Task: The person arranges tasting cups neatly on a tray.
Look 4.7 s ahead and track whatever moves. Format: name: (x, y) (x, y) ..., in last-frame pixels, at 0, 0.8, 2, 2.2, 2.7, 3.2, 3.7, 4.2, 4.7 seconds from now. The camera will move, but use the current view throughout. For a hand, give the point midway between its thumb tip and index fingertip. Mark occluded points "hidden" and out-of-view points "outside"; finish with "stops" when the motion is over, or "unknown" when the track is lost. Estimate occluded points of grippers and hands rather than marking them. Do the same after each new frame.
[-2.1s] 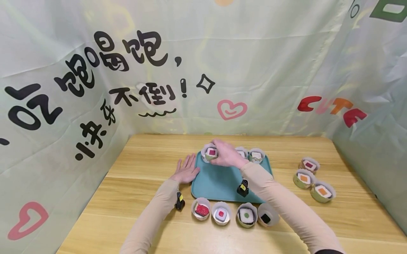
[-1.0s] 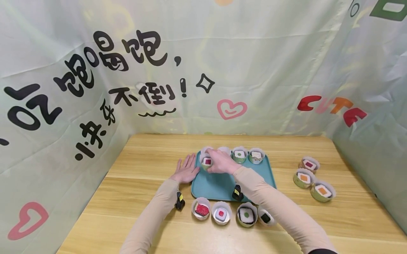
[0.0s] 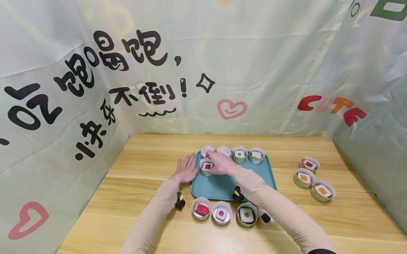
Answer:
right hand: (210, 165) (210, 164) (210, 164) (210, 165) (210, 165) (211, 165) (214, 163) (221, 162) (231, 160)

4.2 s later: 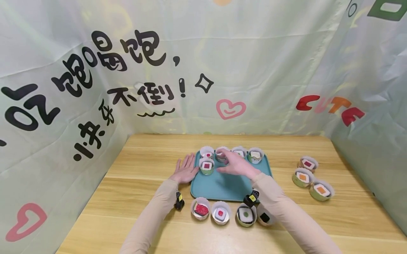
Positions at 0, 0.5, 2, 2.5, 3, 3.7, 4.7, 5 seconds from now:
right hand: (220, 162) (230, 160) (277, 158) (295, 156) (301, 155) (303, 156) (306, 165) (306, 166)

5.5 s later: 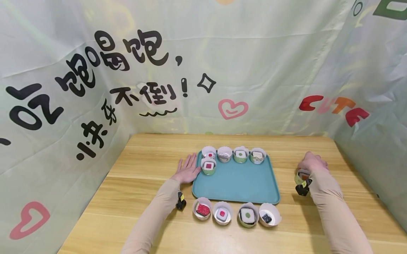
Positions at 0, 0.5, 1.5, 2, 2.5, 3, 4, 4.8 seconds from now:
patterned cup with red-centered sushi: (309, 164) (309, 164) (303, 157) (292, 154) (282, 152) (271, 153) (249, 160) (238, 165)
right hand: (308, 168) (309, 166) (302, 157) (293, 154) (280, 153) (269, 155) (247, 161) (236, 166)

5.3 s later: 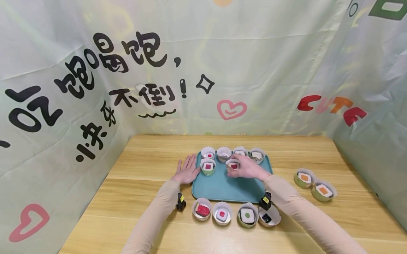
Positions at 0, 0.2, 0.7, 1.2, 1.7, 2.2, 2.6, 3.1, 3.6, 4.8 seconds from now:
patterned cup with red-centered sushi: (233, 167) (232, 167) (228, 167) (226, 167) stops

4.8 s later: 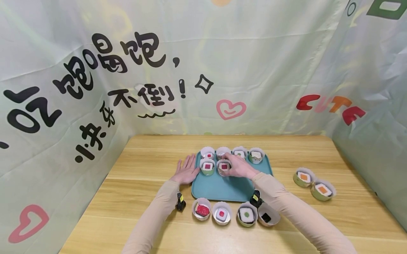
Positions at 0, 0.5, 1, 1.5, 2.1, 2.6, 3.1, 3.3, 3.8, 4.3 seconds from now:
right hand: (225, 168) (225, 168) (226, 167) (228, 167) (233, 166) (241, 162) (252, 158) (256, 157) (273, 155) (286, 158)

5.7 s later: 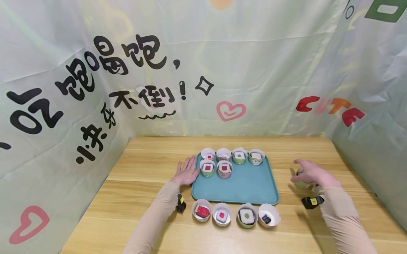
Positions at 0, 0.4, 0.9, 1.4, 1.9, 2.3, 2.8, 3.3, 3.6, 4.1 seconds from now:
green cup with orange-centered sushi: (304, 179) (304, 179) (304, 179) (304, 179) (304, 179) (303, 178) (303, 178) (301, 175) (300, 172) (297, 167)
right hand: (298, 171) (298, 173) (298, 176) (299, 178) (301, 180) (303, 179) (303, 180) (302, 177) (299, 174) (295, 170)

